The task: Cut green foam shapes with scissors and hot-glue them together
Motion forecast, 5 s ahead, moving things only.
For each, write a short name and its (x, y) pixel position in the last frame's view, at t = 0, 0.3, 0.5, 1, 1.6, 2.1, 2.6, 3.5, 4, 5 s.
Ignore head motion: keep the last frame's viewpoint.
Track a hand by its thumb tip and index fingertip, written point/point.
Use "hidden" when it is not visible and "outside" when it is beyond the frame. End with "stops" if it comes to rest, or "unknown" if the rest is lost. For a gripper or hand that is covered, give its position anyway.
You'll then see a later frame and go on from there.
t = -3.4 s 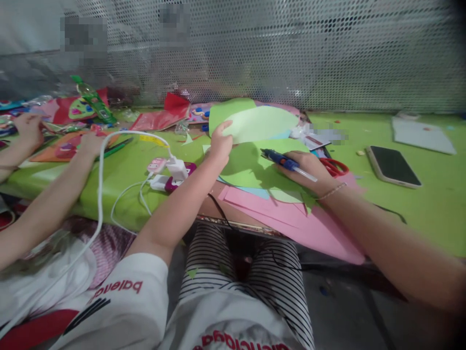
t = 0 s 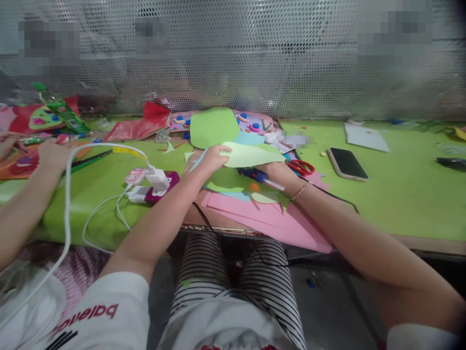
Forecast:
pale green oval foam cutout: (250, 155) (252, 151) (252, 150) (250, 151) (233, 142) (231, 143) (233, 152) (240, 146) stops
left hand: (228, 161)/(232, 152) (231, 157)/(233, 147) (231, 157)/(233, 146) (229, 159)/(231, 147) (217, 153)/(224, 135) (214, 151)/(216, 128) (217, 157)/(202, 135) (223, 152)/(223, 153) (227, 150)/(223, 157) (228, 149)/(227, 154)

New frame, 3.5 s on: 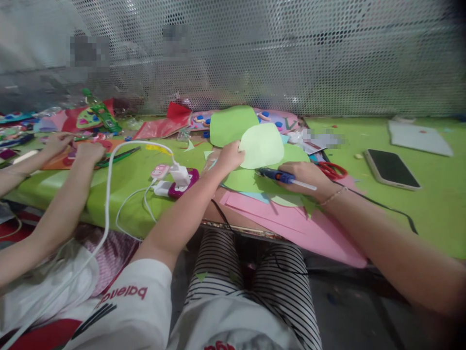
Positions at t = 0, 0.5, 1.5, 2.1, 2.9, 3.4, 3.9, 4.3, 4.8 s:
pale green oval foam cutout: (261, 146) (266, 144) (263, 145) (256, 148) (262, 145) (270, 136) (263, 134) (275, 148) (267, 147)
blue hot glue gun: (279, 176) (278, 175) (277, 178) (279, 175) (284, 167) (285, 166) (283, 169) (277, 178) (278, 177)
left hand: (243, 152)/(243, 152) (248, 149)/(243, 157) (249, 148)/(248, 153) (241, 150)/(244, 143) (243, 162)/(246, 163) (246, 164)/(249, 166) (247, 165)/(251, 166) (246, 160)/(249, 161) (243, 155)/(245, 156)
right hand: (280, 179)/(284, 179) (279, 179)/(282, 179) (277, 181)/(283, 182) (280, 179)/(286, 180) (284, 172)/(285, 171) (285, 172)/(285, 169) (283, 174)/(284, 170) (279, 180)/(280, 179) (277, 181)/(284, 180)

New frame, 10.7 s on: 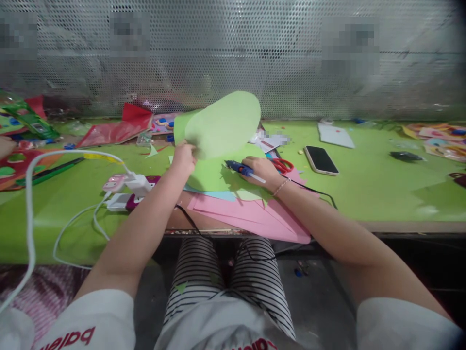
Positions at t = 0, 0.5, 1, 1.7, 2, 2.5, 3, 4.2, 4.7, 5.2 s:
pale green oval foam cutout: (224, 124) (152, 135) (150, 137) (150, 137) (161, 132) (171, 127) (182, 132) (175, 127) (186, 127) hidden
blue hot glue gun: (241, 169) (239, 174) (245, 166) (256, 151) (250, 154) (245, 160) (243, 156) (239, 149) (240, 150) (241, 152)
left hand: (197, 148)/(193, 141) (196, 146)/(196, 144) (197, 145)/(197, 145) (198, 145)/(199, 146) (194, 145)/(198, 147) (192, 143)/(197, 145) (191, 145)/(198, 148) (182, 148)/(192, 144) (186, 147)/(193, 145) unknown

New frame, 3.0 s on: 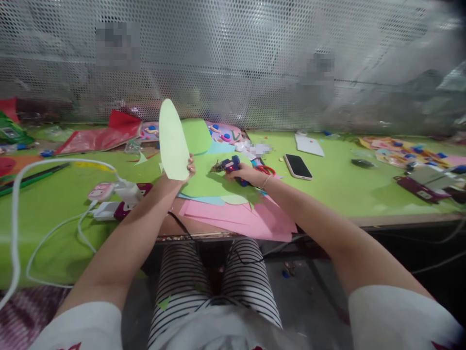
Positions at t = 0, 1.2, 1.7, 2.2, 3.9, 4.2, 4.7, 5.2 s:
pale green oval foam cutout: (173, 141) (166, 137) (177, 136) hidden (212, 145) (207, 140) (199, 146) (202, 144)
left hand: (182, 154)/(188, 156) (173, 156)/(183, 153) (177, 155)/(184, 153) unknown
right hand: (227, 177)/(229, 177) (221, 167)/(223, 166) (222, 167)/(227, 168) (224, 171)/(227, 172) (221, 171)/(224, 172) (222, 171)/(224, 172) (221, 172)/(222, 170) (223, 171)/(222, 169)

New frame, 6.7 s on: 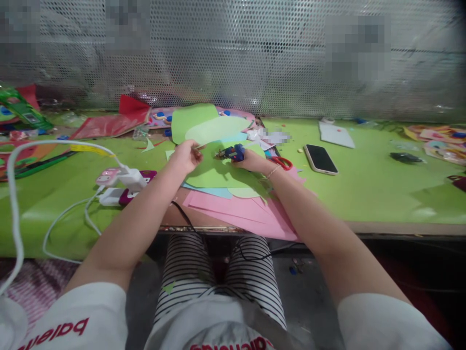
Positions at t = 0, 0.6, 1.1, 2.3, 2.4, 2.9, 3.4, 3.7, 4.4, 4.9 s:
pale green oval foam cutout: (217, 129) (216, 129) (216, 129) (216, 127) (212, 126) (207, 123) (209, 123) (211, 123) (213, 121) (215, 116)
left hand: (200, 146)/(197, 142) (199, 146)/(195, 142) (199, 147)/(196, 142) (197, 146)/(194, 142) (194, 144)/(191, 141) (191, 142)/(189, 141) (193, 142)/(189, 141) stops

